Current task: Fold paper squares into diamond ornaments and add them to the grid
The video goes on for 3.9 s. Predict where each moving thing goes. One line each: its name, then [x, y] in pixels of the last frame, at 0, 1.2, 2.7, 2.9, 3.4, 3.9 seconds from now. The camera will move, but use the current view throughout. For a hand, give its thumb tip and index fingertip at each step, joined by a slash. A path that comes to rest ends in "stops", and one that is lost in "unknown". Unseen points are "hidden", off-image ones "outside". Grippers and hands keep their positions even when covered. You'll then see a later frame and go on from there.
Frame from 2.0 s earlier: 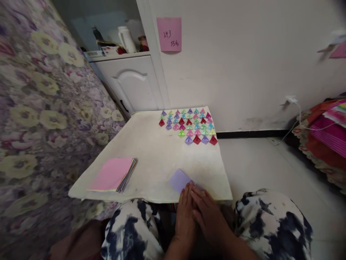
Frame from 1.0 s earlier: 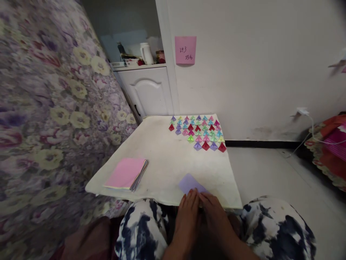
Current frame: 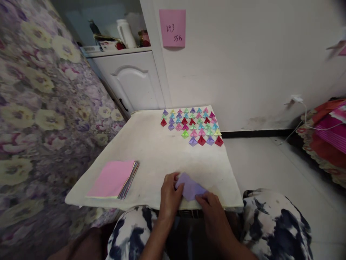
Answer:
purple folded paper: [190, 187] [189, 183] [190, 168] [189, 167] [186, 163] [184, 161]
left hand: [180, 184]/[180, 173] [188, 182]/[185, 177] [185, 169]/[184, 168] [184, 168]/[184, 169] [180, 175]/[186, 172] [184, 176]/[188, 172]
right hand: [205, 209]/[195, 197] [198, 188]/[195, 185] [193, 162]/[193, 162] [192, 162]/[193, 163] [196, 166]/[193, 165] [194, 168]/[196, 167]

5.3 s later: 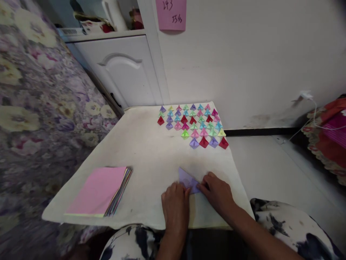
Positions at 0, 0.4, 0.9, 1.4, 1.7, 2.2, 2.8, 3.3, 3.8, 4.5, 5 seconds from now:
purple folded paper: [189, 181] [188, 181] [189, 182] [188, 180] [188, 181] [188, 181] [187, 183] [185, 182] [184, 184] [186, 166] [186, 156]
left hand: [187, 189]/[185, 192] [187, 189]/[184, 191] [185, 189]/[182, 189] [205, 208]/[199, 189] [205, 208]/[201, 189] [199, 211]/[197, 190] [192, 205]/[192, 191] [181, 193]/[179, 186] [180, 195]/[179, 193] [183, 174]/[180, 178] [188, 159]/[191, 163]
right hand: [200, 185]/[205, 189] [200, 184]/[205, 188] [201, 185]/[206, 187] [201, 185]/[206, 186] [208, 187]/[213, 188] [204, 211]/[197, 194] [202, 185]/[202, 182] [196, 187]/[195, 180] [196, 189]/[194, 180] [190, 170]/[188, 165] [193, 156]/[193, 156]

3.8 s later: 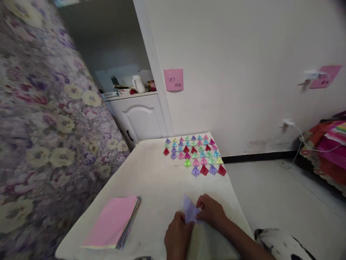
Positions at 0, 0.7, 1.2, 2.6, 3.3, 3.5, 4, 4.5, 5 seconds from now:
purple folded paper: [191, 212] [191, 192] [191, 182] [184, 183] [184, 183] [185, 183] [187, 186] stops
left hand: [188, 224]/[186, 221] [189, 200]/[186, 204] [192, 186]/[195, 190] [188, 184]/[188, 184] [189, 184]/[189, 183] [190, 185]/[190, 183] [194, 187]/[196, 187] stops
right hand: [202, 218]/[199, 208] [195, 196]/[193, 191] [196, 182]/[196, 182] [200, 181]/[199, 178] [200, 180]/[197, 182] [201, 180]/[196, 179] [200, 185]/[193, 185] [198, 188]/[195, 187] [198, 187]/[196, 188]

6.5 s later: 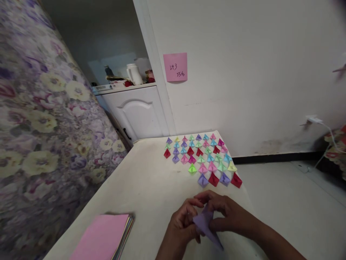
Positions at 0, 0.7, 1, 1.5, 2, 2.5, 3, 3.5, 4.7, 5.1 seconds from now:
purple folded paper: [205, 223] [207, 218] [205, 217] [200, 209] [201, 206] [202, 203] [202, 205] [201, 207] [197, 209] [196, 209]
left hand: [204, 227]/[197, 225] [203, 221]/[205, 220] [202, 218]/[201, 218] [200, 214]/[193, 213] [197, 208]/[192, 194] [204, 213]/[204, 209] [208, 221]/[208, 224] [202, 216]/[203, 212] [201, 213]/[202, 205] [200, 212]/[201, 205]
right hand: [212, 231]/[209, 226] [220, 226]/[220, 220] [216, 223]/[219, 213] [209, 217]/[202, 200] [201, 213]/[199, 202] [202, 206]/[206, 209] [204, 207]/[206, 210] [204, 211]/[206, 212] [206, 208]/[203, 207] [205, 211]/[201, 211]

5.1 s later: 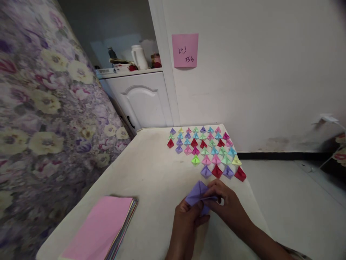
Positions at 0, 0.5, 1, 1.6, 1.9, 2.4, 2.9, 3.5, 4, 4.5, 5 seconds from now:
left hand: [203, 200]/[204, 194] [207, 203]/[206, 194] [204, 201]/[205, 193] [206, 203]/[207, 194] [203, 203]/[206, 196] [201, 202]/[205, 198] [192, 201]/[199, 197] [196, 198]/[203, 197] [200, 200]/[202, 197] [202, 201]/[203, 200] [198, 199]/[201, 200]
right hand: [208, 200]/[205, 199] [209, 197]/[205, 190] [205, 201]/[203, 200] [209, 199]/[210, 196] [207, 201]/[207, 199] [210, 203]/[202, 203] [211, 201]/[204, 205] [211, 205]/[205, 211] [213, 202]/[212, 213] [204, 201]/[205, 202] [206, 204]/[207, 203]

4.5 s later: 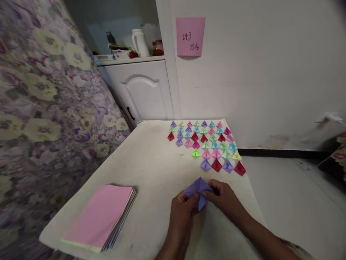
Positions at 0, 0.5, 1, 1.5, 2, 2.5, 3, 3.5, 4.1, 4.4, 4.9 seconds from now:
purple folded paper: [200, 192] [198, 191] [196, 189] [196, 191] [202, 190] [205, 191] [205, 191] [204, 189] [204, 190] [207, 193] [208, 195]
left hand: [201, 193]/[202, 192] [197, 191]/[200, 191] [201, 192]/[199, 189] [200, 193]/[199, 191] [197, 190]/[198, 194] [194, 185]/[196, 196] [197, 188]/[197, 197] [208, 199]/[206, 197] [204, 195]/[206, 192] [205, 198]/[207, 194] [207, 197]/[209, 193]
right hand: [203, 192]/[203, 194] [205, 195]/[206, 195] [207, 192]/[205, 183] [207, 192]/[206, 184] [205, 193]/[208, 193] [203, 195]/[201, 194] [204, 196]/[202, 195] [204, 192]/[202, 192] [204, 189]/[204, 192] [207, 185]/[206, 189] [209, 186]/[209, 192]

